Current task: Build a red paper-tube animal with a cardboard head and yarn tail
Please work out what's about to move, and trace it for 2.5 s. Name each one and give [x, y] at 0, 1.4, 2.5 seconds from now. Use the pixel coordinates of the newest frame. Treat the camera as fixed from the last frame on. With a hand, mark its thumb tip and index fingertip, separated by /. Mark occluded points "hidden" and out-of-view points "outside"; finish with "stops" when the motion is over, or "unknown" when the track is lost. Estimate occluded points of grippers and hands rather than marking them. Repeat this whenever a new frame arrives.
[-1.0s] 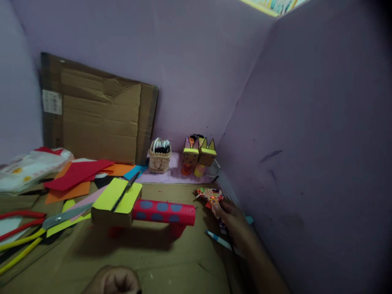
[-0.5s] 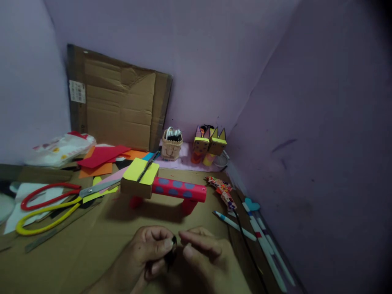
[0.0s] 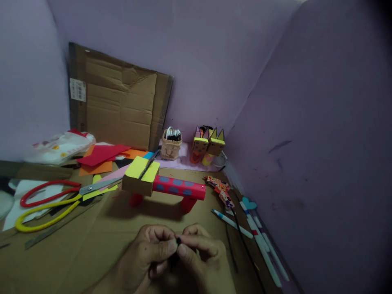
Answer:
black yarn tail: [175, 253] [186, 245] [224, 217]
left hand: [179, 242]/[174, 252] [139, 226]/[132, 227] [146, 241]/[150, 245]
right hand: [177, 247]/[174, 241] [193, 235]/[190, 228] [236, 210]/[229, 200]

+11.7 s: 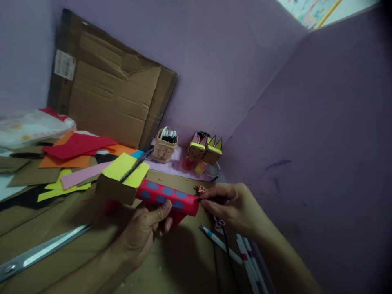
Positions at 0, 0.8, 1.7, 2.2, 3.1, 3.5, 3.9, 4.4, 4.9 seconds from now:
black yarn tail: [211, 198] [209, 199] [202, 201] stops
left hand: [174, 200]/[168, 212] [174, 200]/[167, 209] [174, 200]/[167, 215] [174, 201]/[161, 218] [174, 201]/[168, 209] [173, 200]/[167, 209] [174, 200]/[167, 210] [174, 200]/[167, 211] [174, 200]/[156, 218]
right hand: [204, 203]/[199, 204] [202, 201]/[197, 205] [209, 199]/[194, 192] [211, 200]/[208, 202] [206, 204]/[196, 205] [205, 207]/[194, 206] [205, 208]/[193, 209] [209, 204]/[200, 201] [211, 194]/[202, 183]

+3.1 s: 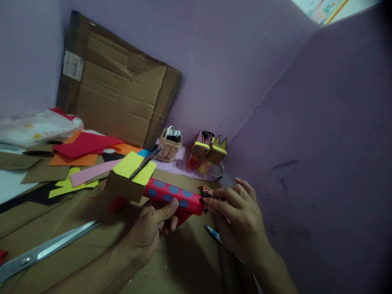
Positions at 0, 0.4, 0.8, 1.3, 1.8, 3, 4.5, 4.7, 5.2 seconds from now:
left hand: [180, 199]/[174, 207] [179, 198]/[173, 208] [180, 199]/[173, 209] [180, 198]/[173, 210] [180, 198]/[162, 216] [181, 201]/[160, 217] [180, 199]/[164, 213] [180, 198]/[168, 209] [180, 203]/[159, 219]
right hand: [212, 203]/[202, 203] [211, 206]/[201, 205] [211, 207]/[200, 208] [215, 204]/[206, 200] [217, 193]/[208, 182] [226, 193]/[211, 180] [198, 191]/[195, 193] [201, 186]/[198, 189] [228, 207]/[213, 204]

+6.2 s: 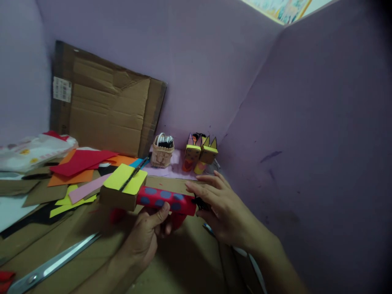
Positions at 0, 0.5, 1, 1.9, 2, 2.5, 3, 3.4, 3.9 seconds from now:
left hand: [172, 203]/[166, 215] [172, 204]/[160, 224] [174, 205]/[160, 221] [171, 202]/[160, 222] [172, 202]/[160, 223] [171, 202]/[164, 216] [171, 202]/[162, 221] [173, 203]/[162, 217] [175, 207]/[161, 217]
right hand: [200, 209]/[184, 186] [198, 202]/[196, 206] [195, 199]/[196, 197] [201, 200]/[197, 204] [201, 200]/[197, 203] [203, 203]/[193, 205] [204, 202]/[200, 203] [211, 206]/[195, 206] [222, 204]/[211, 199]

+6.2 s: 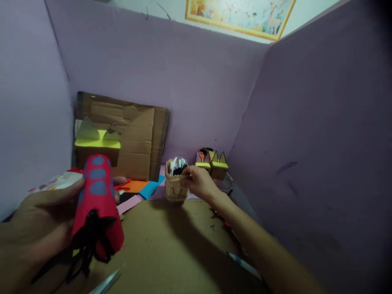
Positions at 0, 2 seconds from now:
red paper-tube animal with cardboard head: [97, 186] [189, 142]
black yarn tail: [85, 243] [162, 130]
small woven basket of markers: [176, 181] [190, 226]
left hand: [94, 185]/[110, 170] [97, 179]/[101, 177]
right hand: [187, 183]/[182, 179] [202, 144]/[208, 137]

